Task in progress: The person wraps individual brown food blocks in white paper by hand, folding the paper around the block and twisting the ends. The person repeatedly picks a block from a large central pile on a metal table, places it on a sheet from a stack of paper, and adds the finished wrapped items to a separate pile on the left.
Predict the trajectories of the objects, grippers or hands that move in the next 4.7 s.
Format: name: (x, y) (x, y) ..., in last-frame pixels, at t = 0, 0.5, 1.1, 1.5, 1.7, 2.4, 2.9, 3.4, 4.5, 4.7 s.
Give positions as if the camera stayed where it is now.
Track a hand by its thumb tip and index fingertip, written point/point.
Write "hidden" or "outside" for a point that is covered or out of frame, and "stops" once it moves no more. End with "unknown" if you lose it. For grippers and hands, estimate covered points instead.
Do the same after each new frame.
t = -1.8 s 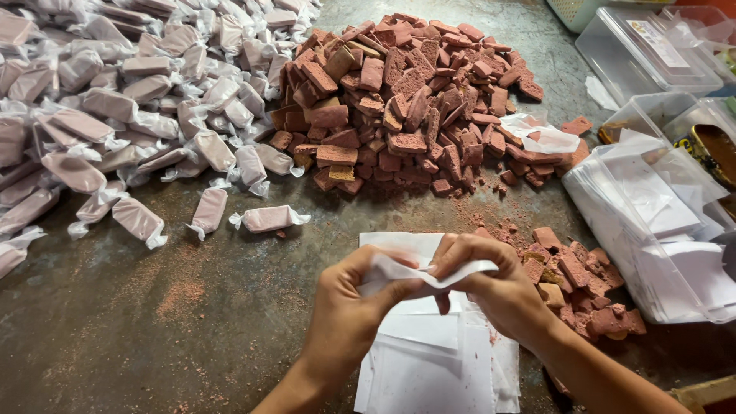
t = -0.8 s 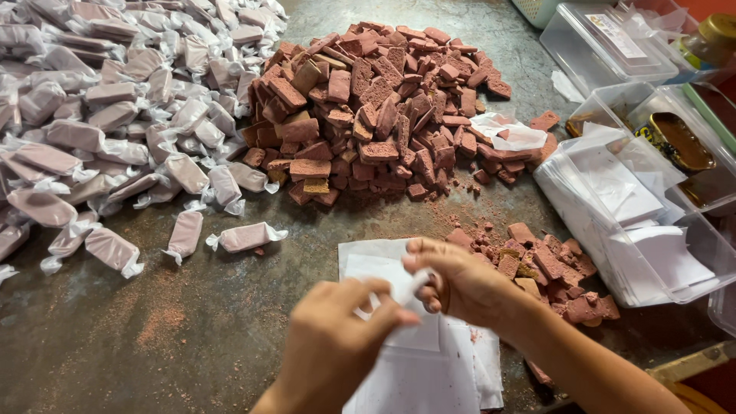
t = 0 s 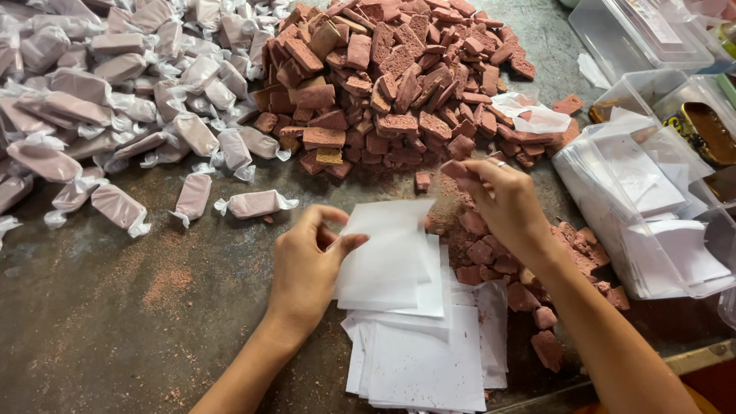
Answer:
white wrapping paper sheet: (383, 247) (402, 236) (409, 233) (425, 229) (415, 234) (424, 250) (440, 260) hidden hidden hidden
brown food block: (455, 170) (418, 235) (410, 238) (429, 226) hidden hidden hidden hidden hidden hidden
white wrapping paper sheet: hidden hidden hidden hidden hidden (332, 249) (332, 249) (332, 249) (366, 236) (371, 242)
left hand: (367, 235)/(346, 226) (379, 239)/(393, 216) (393, 249)/(403, 235) (357, 231)/(349, 193) (401, 269)/(402, 241) (413, 276)/(413, 245) (426, 281)/(412, 294) (342, 237)/(317, 210) (346, 233)/(353, 222) (351, 231)/(368, 225)
right hand: (460, 181)/(458, 169) (436, 230)/(432, 213) (440, 237)/(433, 229) (451, 227)/(441, 217) (436, 246)/(419, 237) (450, 251)/(445, 239) (453, 236)/(472, 230) (469, 192)/(469, 172) (507, 209)/(482, 190) (501, 223)/(493, 204)

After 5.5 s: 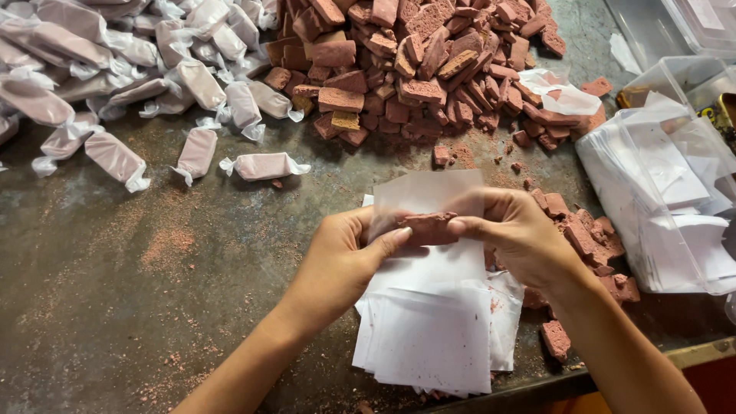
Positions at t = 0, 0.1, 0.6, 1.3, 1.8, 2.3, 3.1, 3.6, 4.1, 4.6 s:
white wrapping paper sheet: (429, 224) (429, 224) (418, 215) (445, 228) (407, 124) hidden hidden hidden hidden hidden
flat reddish-brown food block: hidden hidden hidden hidden hidden (422, 127) (380, 390) stops
white wrapping paper sheet: hidden hidden hidden hidden hidden hidden (401, 241) (401, 241) (401, 241) (413, 254)
left hand: (410, 235)/(422, 223) (403, 221)/(415, 228) (418, 232)/(402, 230) (416, 256)/(432, 229) (347, 195)/(370, 170) (370, 211)/(358, 203) (449, 281)/(460, 259) outside/(528, 403) (369, 221)/(345, 204) (371, 217)/(366, 217)
right hand: (452, 231)/(445, 226) (453, 231)/(446, 227) (455, 258)/(438, 168) (477, 204)/(479, 213) (451, 211)/(441, 205) (431, 144)/(430, 139) (449, 284)/(439, 286) (488, 382)/(488, 355) (479, 183)/(481, 168) (444, 126)/(445, 103)

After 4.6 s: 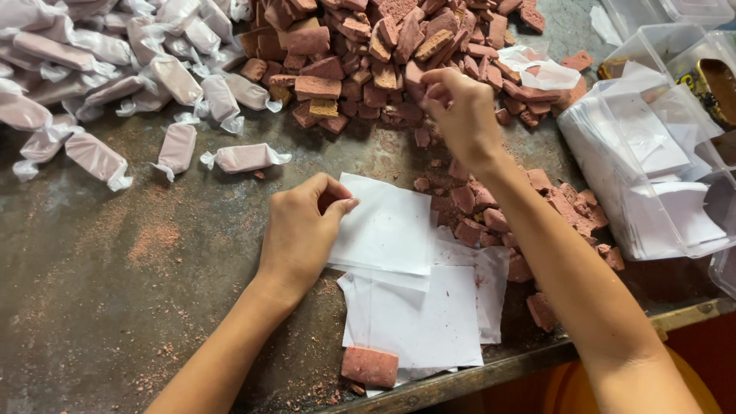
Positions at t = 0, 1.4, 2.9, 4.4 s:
brown food block: (416, 83) (397, 204) hidden hidden
white wrapping paper sheet: (383, 225) (366, 202) (380, 205) (342, 62)
left hand: (353, 200)/(349, 200) (379, 195)/(358, 180) (401, 213)/(397, 185) (340, 168)/(326, 136)
right hand: (422, 107)/(421, 84) (435, 202)/(423, 181) (425, 212)/(418, 201) (454, 197)/(437, 193)

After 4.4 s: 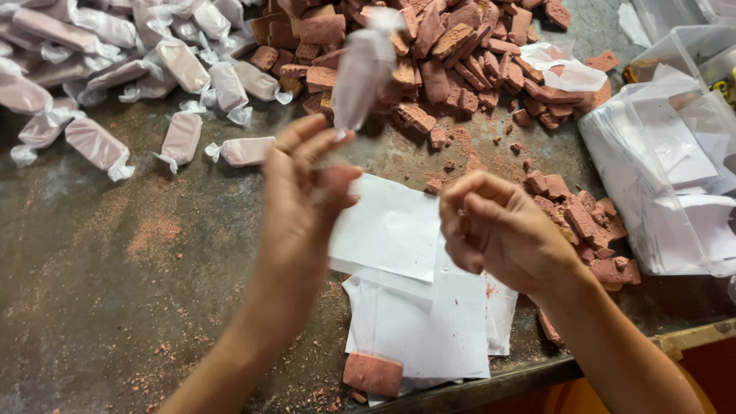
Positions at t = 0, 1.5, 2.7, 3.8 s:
flat reddish-brown food block: (373, 374) (373, 374) (480, 163) (441, 199)
white wrapping paper sheet: (362, 71) (331, 147) hidden hidden
white wrapping paper sheet: (388, 227) (388, 227) (388, 227) (417, 183)
left hand: (347, 175)/(333, 136) (343, 157)/(339, 135) (367, 204)/(339, 179) (389, 191)/(370, 179)
right hand: (468, 209)/(450, 204) (564, 131)/(532, 145) (483, 188)/(479, 137) (468, 197)/(458, 191)

